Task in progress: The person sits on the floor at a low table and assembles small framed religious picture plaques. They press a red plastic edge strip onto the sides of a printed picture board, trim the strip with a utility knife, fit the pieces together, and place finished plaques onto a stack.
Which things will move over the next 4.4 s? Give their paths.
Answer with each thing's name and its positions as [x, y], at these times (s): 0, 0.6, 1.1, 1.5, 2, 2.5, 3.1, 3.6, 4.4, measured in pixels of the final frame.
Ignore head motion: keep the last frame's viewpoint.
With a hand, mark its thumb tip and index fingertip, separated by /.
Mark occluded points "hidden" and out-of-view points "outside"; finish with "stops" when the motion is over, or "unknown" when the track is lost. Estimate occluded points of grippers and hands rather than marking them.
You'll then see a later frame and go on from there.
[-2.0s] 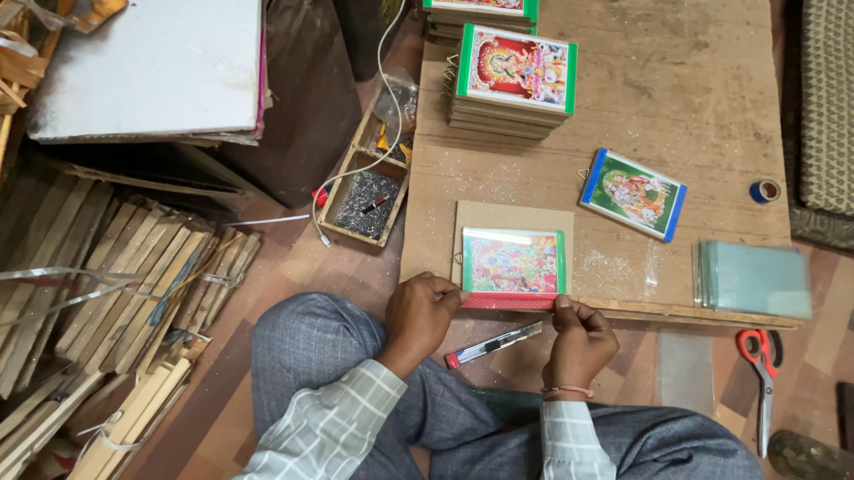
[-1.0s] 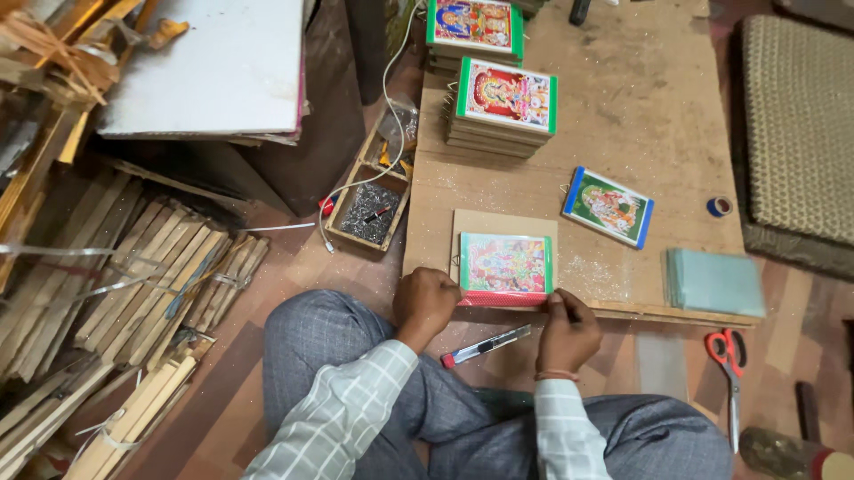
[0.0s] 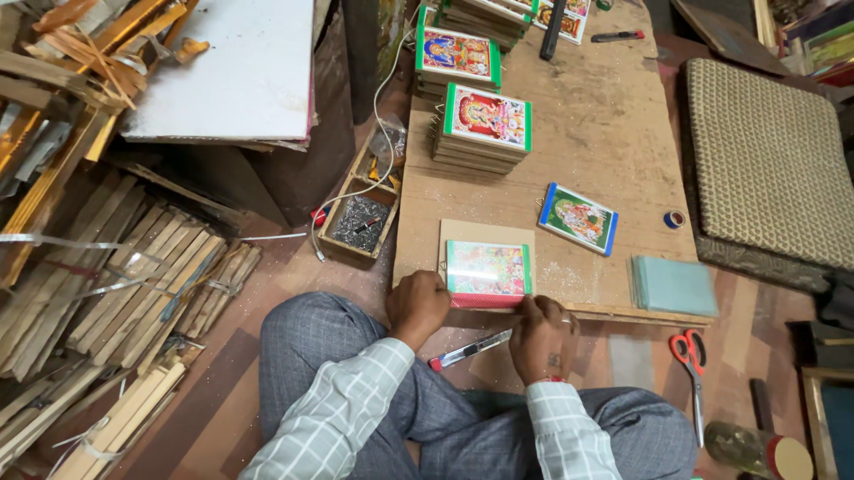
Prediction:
picture plaque with red taped edges: [488, 271] [478, 284] [473, 281] [474, 284] [472, 282] [477, 278] [506, 281] [485, 281] [477, 283]
red tape roll: hidden hidden [420, 328] [420, 328] [420, 328] [461, 333] [512, 339] [527, 327] [553, 306]
left hand: [441, 292]/[441, 292] [456, 310]/[456, 273] [453, 309]/[461, 275] [457, 313]/[463, 276] [436, 313]/[463, 274] [448, 313]/[460, 263] [497, 305]/[474, 248] [471, 263]/[467, 263] [464, 268]/[465, 252]
right hand: [522, 320]/[521, 308] [505, 320]/[506, 312] [489, 308]/[506, 301] [494, 311]/[500, 289] [492, 310]/[501, 285] [514, 303]/[521, 272] [519, 316]/[516, 310] [506, 289]/[513, 270] [494, 280]/[490, 271]

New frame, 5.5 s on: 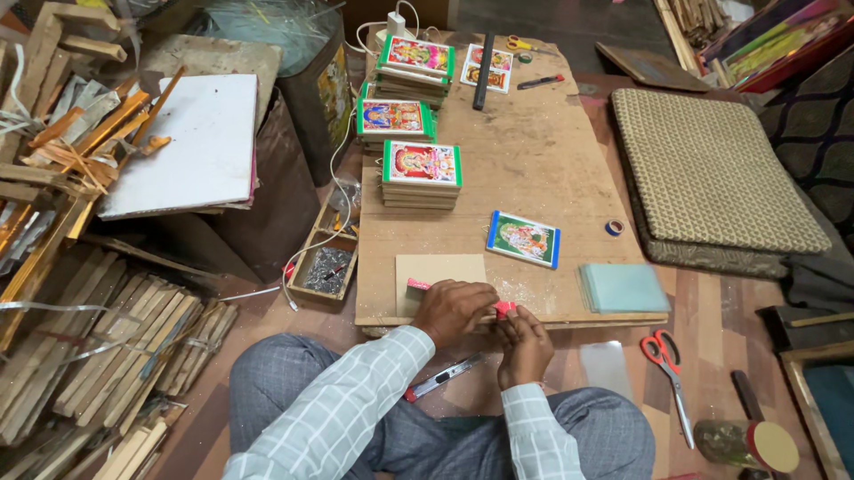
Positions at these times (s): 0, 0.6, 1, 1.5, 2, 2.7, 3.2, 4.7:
picture plaque with red taped edges: [447, 293] [473, 302] [455, 291] [464, 307] [460, 307] stops
red tape roll: [506, 309] [511, 303] [494, 329] [471, 362] [473, 367] [467, 361] [467, 358] hidden
left hand: [485, 309]/[492, 299] [455, 295]/[461, 288] [427, 282]/[431, 279] [459, 348]/[460, 330] [459, 358]/[456, 362] [470, 405]/[466, 385] [463, 373]/[458, 368] [475, 447]/[473, 416]
right hand: [516, 318]/[519, 307] [502, 299]/[518, 284] [487, 298]/[485, 286] [488, 331]/[483, 330] [483, 332]/[477, 331] [477, 328]/[475, 330] [472, 325]/[472, 327] [482, 332]/[479, 330]

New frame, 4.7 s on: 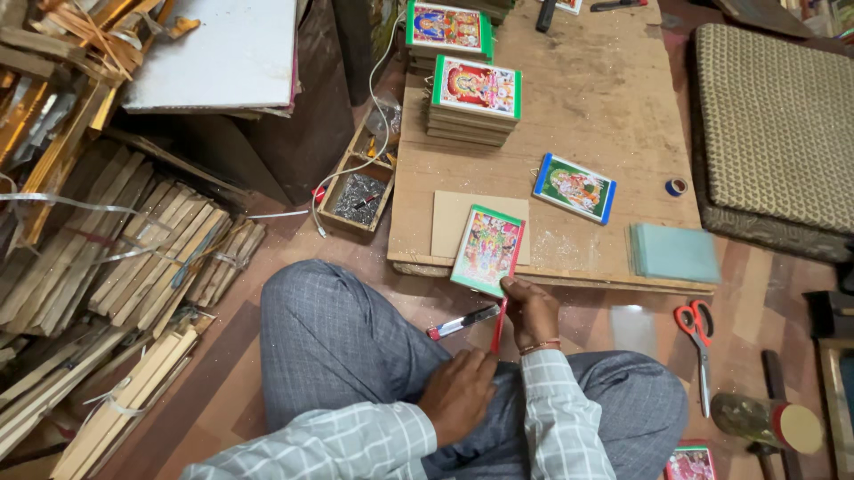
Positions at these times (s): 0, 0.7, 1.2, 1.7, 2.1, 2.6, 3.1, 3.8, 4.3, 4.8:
picture plaque with red taped edges: [487, 251] [486, 249] [491, 253] [489, 254] [487, 253] [483, 249] [480, 247] [496, 226] [502, 231] [507, 236]
red tape roll: hidden [433, 286] hidden hidden hidden hidden hidden [506, 273] [522, 263] [541, 252]
left hand: [492, 390]/[494, 361] [444, 291]/[441, 283] [456, 290]/[450, 286] [458, 287]/[449, 285] [458, 288]/[449, 289] [458, 288]/[457, 293] [458, 282]/[458, 286] [477, 248]/[471, 221] [507, 230]/[503, 221] [513, 223]/[505, 219]
right hand: [509, 281]/[506, 279] [511, 280]/[513, 277] [504, 303]/[511, 297] [506, 301]/[511, 298] [506, 302]/[514, 293] [481, 285]/[513, 275] [511, 271]/[520, 268] [518, 261]/[524, 255] [528, 238]/[527, 231] [524, 230]/[526, 230]

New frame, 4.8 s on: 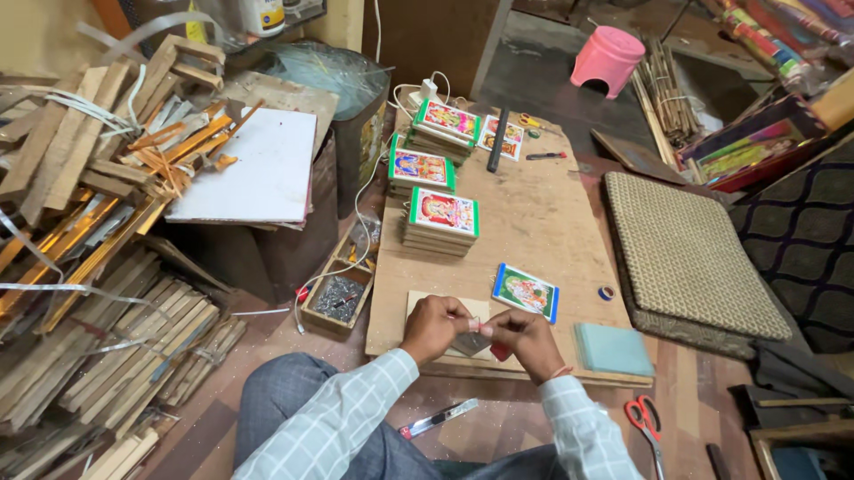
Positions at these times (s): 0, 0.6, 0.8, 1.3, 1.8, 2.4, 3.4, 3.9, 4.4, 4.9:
picture plaque with red taped edges: [470, 336] [459, 335] [460, 336] [449, 333] [457, 338] [460, 330] stops
utility knife with red end: [439, 417] [439, 417] [439, 417] [439, 417] [439, 417] [437, 420] [489, 372] stops
left hand: [475, 324]/[468, 321] [452, 319]/[450, 319] [450, 318]/[450, 319] [451, 311]/[449, 316] [450, 321]/[450, 323] [451, 307]/[449, 312] [453, 314]/[454, 317] stops
right hand: [485, 331]/[487, 331] [484, 324]/[483, 329] [484, 325]/[482, 331] [462, 336]/[459, 318] [485, 342]/[475, 330] [421, 411]/[440, 431] [485, 401]/[502, 360] stops

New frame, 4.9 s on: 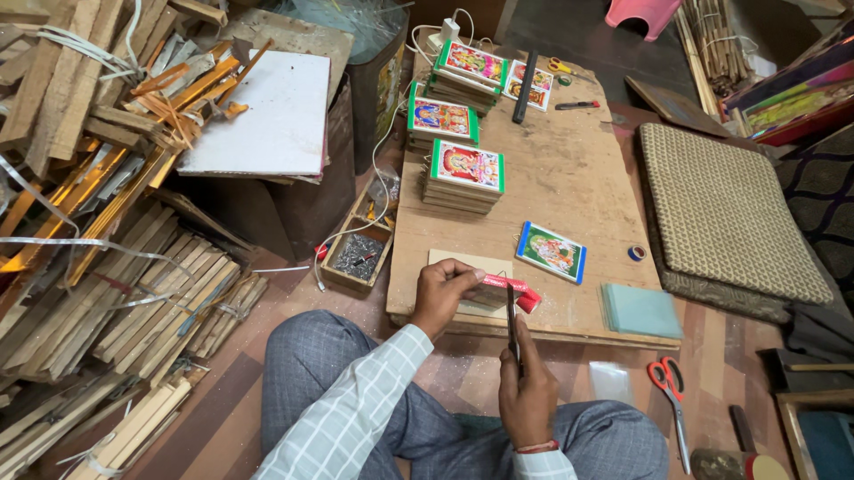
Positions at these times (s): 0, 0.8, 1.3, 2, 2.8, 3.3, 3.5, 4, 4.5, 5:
red tape roll: [528, 300] [530, 303] [530, 303] [528, 295] [514, 321] hidden hidden hidden [521, 286] [528, 289]
utility knife with red end: [512, 329] [502, 328] [500, 329] [479, 395] [465, 397] stops
left hand: [479, 274]/[479, 276] [481, 274]/[481, 278] [482, 276]/[481, 281] [481, 268]/[477, 275] [481, 284]/[476, 290] [483, 275]/[473, 251] [478, 288]/[485, 276] [476, 283]/[474, 273] [478, 272]/[475, 266] [483, 280]/[493, 260]
right hand: [509, 354]/[522, 317] [499, 354]/[510, 317] [495, 356]/[506, 317] [476, 383]/[472, 381] [508, 294]/[507, 295] [500, 294]/[505, 284] [496, 294]/[499, 285] [500, 291]/[502, 281] [459, 318]/[473, 322] [455, 324]/[463, 315]

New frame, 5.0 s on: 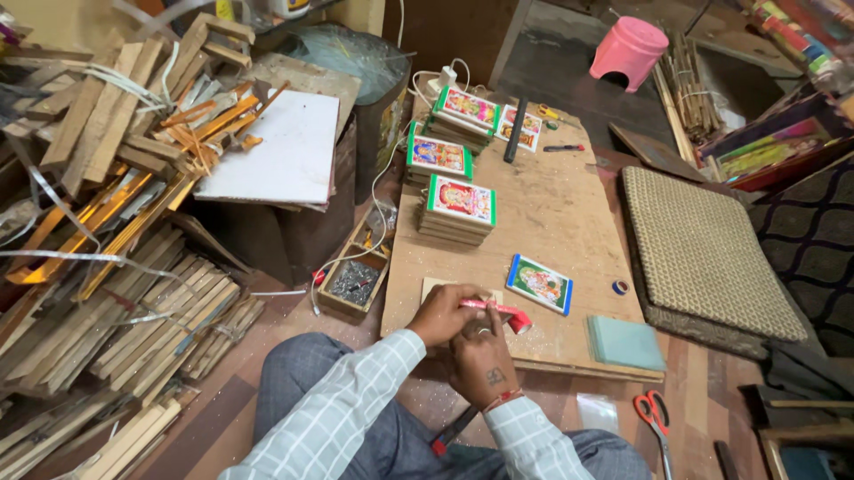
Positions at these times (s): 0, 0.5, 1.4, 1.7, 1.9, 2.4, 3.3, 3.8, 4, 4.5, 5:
picture plaque with red taped edges: [480, 315] [474, 317] [476, 321] [475, 322] [477, 323] [481, 314] [450, 336] [450, 338] [452, 342] [454, 344] [458, 350]
red tape roll: [519, 321] [518, 326] hidden hidden hidden hidden [467, 399] [394, 359] hidden hidden hidden
left hand: [476, 311]/[486, 291] [467, 317]/[490, 299] [475, 318]/[477, 285] [478, 319]/[479, 286] [477, 321]/[476, 296] [461, 305]/[457, 291] [467, 410]/[465, 404] [403, 364]/[391, 362] [406, 356]/[392, 356] [414, 361]/[411, 352] [418, 368]/[413, 364]
right hand: [448, 353]/[456, 345] [452, 367]/[455, 352] [490, 316]/[494, 310] [490, 320]/[490, 309] [497, 319]/[494, 312] [515, 317]/[512, 308] [476, 357]/[473, 364] [479, 361]/[475, 366] [480, 360]/[477, 365] [489, 394]/[497, 376] [493, 387]/[499, 381]

